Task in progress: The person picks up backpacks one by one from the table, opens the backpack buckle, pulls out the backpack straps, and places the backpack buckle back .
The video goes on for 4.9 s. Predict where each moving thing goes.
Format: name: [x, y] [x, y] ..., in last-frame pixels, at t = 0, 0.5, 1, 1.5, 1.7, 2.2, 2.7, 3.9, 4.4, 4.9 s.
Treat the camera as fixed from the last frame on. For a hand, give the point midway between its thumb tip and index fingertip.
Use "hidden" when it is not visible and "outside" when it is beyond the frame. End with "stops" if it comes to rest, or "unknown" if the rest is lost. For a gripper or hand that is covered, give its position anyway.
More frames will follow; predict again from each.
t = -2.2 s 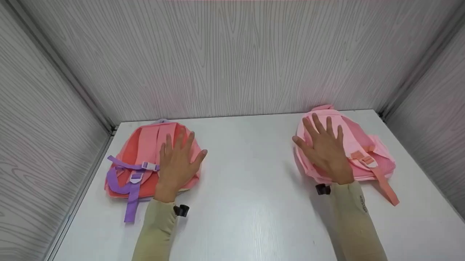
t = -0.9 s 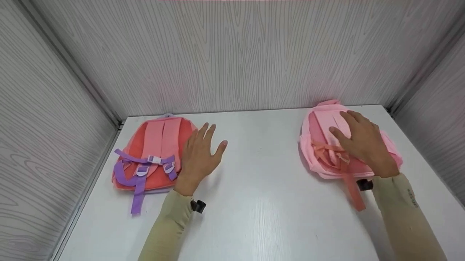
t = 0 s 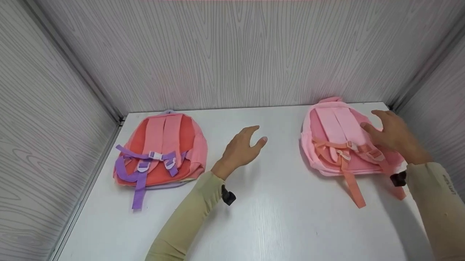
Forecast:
light pink backpack with orange straps: [345, 140] [345, 140] [345, 140] [346, 140] [346, 140] [341, 142] [333, 144] [322, 146] [309, 148] [300, 148]
left hand: [259, 129] [277, 131] [295, 136] [306, 142] [306, 143] [304, 148] [295, 153] [280, 154] [268, 156] [258, 156]
right hand: [363, 115] [377, 121] [383, 130] [385, 134] [385, 135] [379, 139] [370, 142] [356, 144] [344, 145] [335, 145]

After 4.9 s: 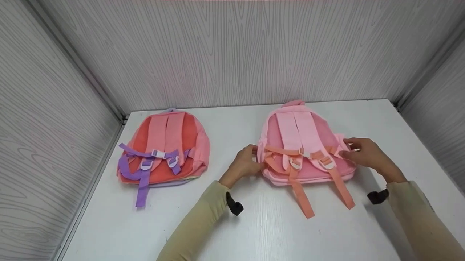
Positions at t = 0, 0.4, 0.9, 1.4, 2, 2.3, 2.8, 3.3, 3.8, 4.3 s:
light pink backpack with orange straps: [302, 146] [294, 149] [284, 151] [276, 154] [268, 157] stops
left hand: [260, 154] [252, 155] [242, 158] [234, 159] [226, 164] [223, 165] [221, 163] [232, 158] [249, 158] [259, 159]
right hand: [338, 143] [330, 146] [323, 148] [316, 151] [307, 154] [306, 157] [308, 155] [301, 152] [288, 156] [273, 161]

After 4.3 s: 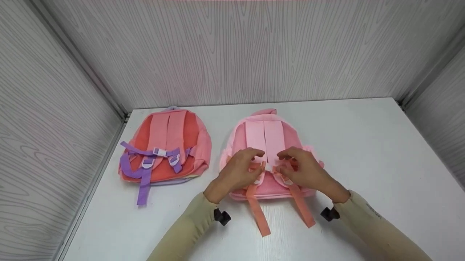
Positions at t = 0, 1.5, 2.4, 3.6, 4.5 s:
right hand: [275, 160] [266, 165] [267, 162] [264, 160] [263, 163]

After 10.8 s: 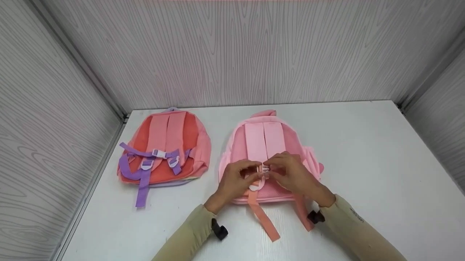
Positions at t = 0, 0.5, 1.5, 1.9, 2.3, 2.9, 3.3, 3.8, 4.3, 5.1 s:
left hand: [260, 166] [259, 166] [256, 167] [255, 166] [252, 168] [252, 166] [250, 164] [251, 164] stops

